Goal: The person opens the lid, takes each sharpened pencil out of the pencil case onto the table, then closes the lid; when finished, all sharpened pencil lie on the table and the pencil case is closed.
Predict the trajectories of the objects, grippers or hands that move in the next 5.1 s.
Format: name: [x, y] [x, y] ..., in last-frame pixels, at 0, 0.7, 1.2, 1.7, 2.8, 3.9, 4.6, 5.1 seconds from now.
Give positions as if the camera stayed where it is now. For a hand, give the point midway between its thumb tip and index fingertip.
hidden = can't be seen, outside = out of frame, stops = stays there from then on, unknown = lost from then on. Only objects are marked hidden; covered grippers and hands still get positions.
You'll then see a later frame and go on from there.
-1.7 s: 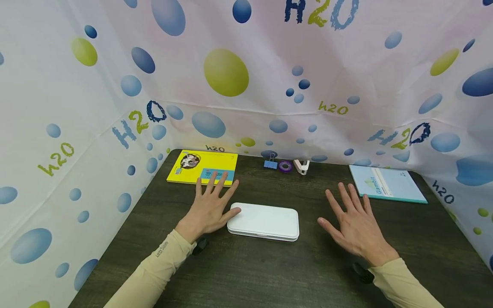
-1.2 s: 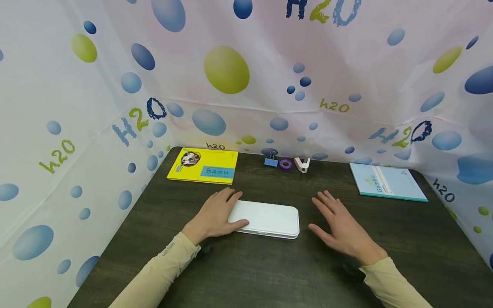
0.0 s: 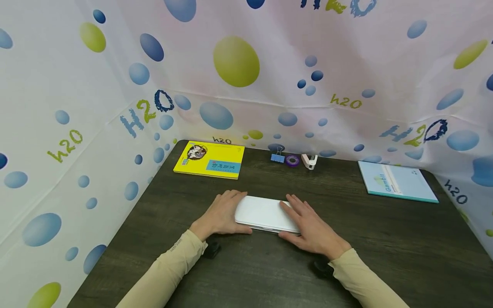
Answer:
white pencil case with hinged lid: [267, 214] [266, 214] [267, 213] [266, 213] [269, 204] [271, 199] stops
left hand: [249, 211] [248, 211] [247, 210] [247, 210] [242, 202] [244, 202] [246, 208] [248, 208]
right hand: [280, 218] [278, 220] [281, 216] [281, 215] [294, 193] [300, 177] stops

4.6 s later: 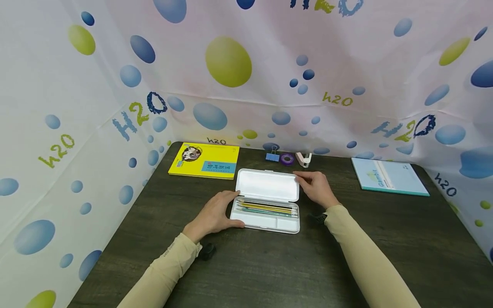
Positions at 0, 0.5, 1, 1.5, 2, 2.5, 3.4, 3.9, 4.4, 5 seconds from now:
right hand: [294, 176] [294, 175] [294, 175] [298, 173] [290, 198] [287, 209] [287, 213] [287, 214] [289, 216] [298, 212]

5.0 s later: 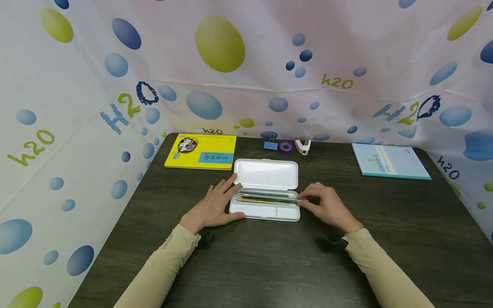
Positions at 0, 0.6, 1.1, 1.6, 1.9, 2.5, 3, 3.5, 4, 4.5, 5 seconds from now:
teal green pencil: [274, 198] [304, 193] [340, 192] [355, 192] stops
right hand: [298, 203] [328, 202] [365, 206] [377, 205] [379, 205] [379, 207] [378, 203] [345, 199] [308, 199] [289, 204] [287, 205]

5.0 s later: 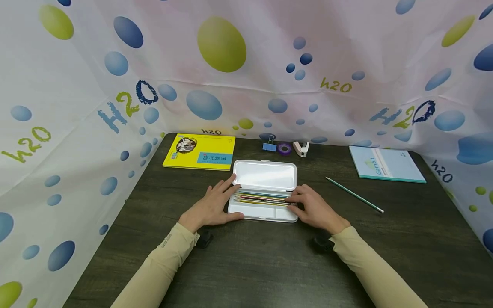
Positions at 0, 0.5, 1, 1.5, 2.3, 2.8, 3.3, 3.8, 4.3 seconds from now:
black and white striped pencil: [265, 201] [267, 202] [268, 200] [270, 197] [284, 198] [304, 196] [336, 192] [351, 196] [352, 198]
right hand: [286, 206] [286, 206] [286, 206] [288, 202] [303, 202] [320, 203] [356, 204] [371, 207] [369, 212]

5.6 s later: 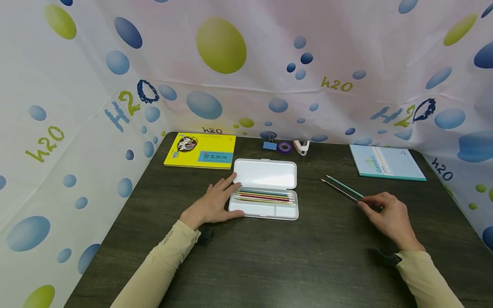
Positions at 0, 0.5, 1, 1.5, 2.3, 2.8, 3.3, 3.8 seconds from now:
right hand: [361, 203] [315, 195] [288, 203] [286, 202] [286, 203] [288, 203] [290, 199] [295, 201]

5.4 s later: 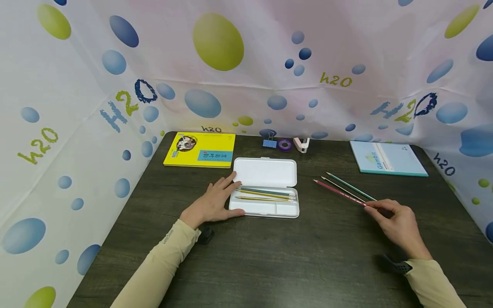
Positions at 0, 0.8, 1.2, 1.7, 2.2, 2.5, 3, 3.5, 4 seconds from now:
right hand: [365, 207] [368, 212] [368, 213] [368, 212] [354, 203] [333, 197] [307, 192] [290, 196] [286, 199]

